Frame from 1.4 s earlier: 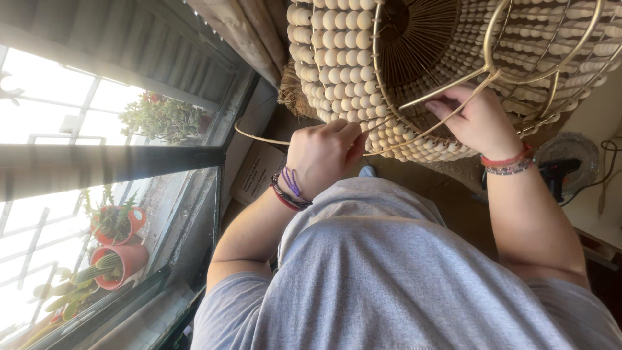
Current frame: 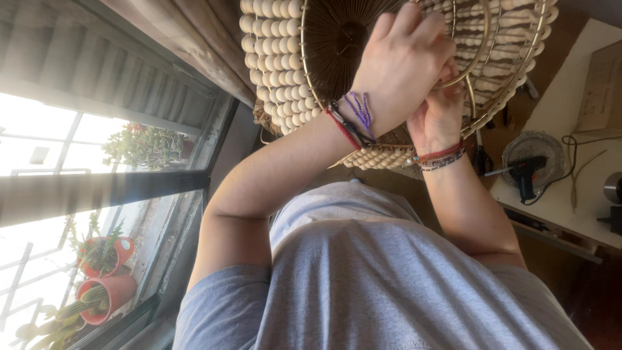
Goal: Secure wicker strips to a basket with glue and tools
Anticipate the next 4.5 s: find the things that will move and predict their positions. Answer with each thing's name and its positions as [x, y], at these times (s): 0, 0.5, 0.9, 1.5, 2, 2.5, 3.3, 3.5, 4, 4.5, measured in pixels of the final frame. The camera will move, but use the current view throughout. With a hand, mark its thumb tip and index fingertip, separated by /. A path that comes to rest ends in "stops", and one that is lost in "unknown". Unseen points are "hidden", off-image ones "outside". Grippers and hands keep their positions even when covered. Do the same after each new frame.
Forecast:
long tan wicker strip: [449, 78] [448, 122] [468, 99] [520, 141] [426, 138] [356, 139] [421, 137] [504, 152] [459, 158] [475, 152]
left hand: [443, 59]/[434, 60] [464, 207]/[470, 206] [391, 95]/[412, 68] [405, 83]/[414, 77] [418, 151]/[443, 182] [387, 217]/[403, 207] [406, 218]/[394, 227] [397, 244]/[411, 223] [391, 240]/[395, 231] [452, 189]/[442, 209]
right hand: [415, 85]/[424, 65] [455, 99]/[418, 106] [473, 111]/[444, 89] [525, 191]/[504, 181] [390, 229]/[377, 224] [516, 234]/[492, 248] [437, 206]/[435, 172] [518, 208]/[485, 208] [448, 216]/[427, 222] [456, 254]/[438, 254]

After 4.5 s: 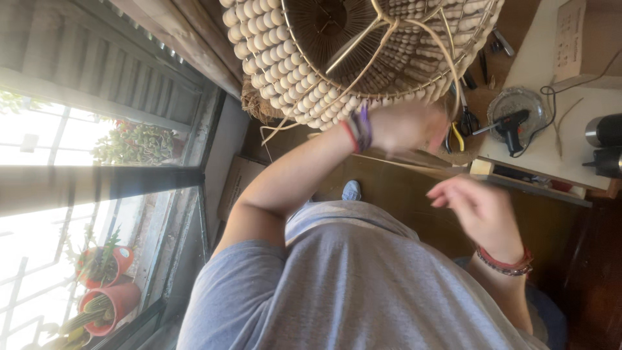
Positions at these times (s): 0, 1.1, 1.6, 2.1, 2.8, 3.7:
long tan wicker strip: [456, 87] [447, 98] [412, 104] [405, 87] [430, 59] [446, 91]
left hand: [439, 128]/[432, 151] [373, 171]/[370, 176] [391, 163]/[431, 148] [388, 123]/[415, 103] [289, 119]/[278, 102] [307, 94]/[294, 87]
right hand: [451, 191]/[434, 196] [453, 151]/[416, 144] [410, 183]/[399, 194] [404, 165]/[402, 177] [428, 75]/[410, 78] [473, 159]/[469, 161]

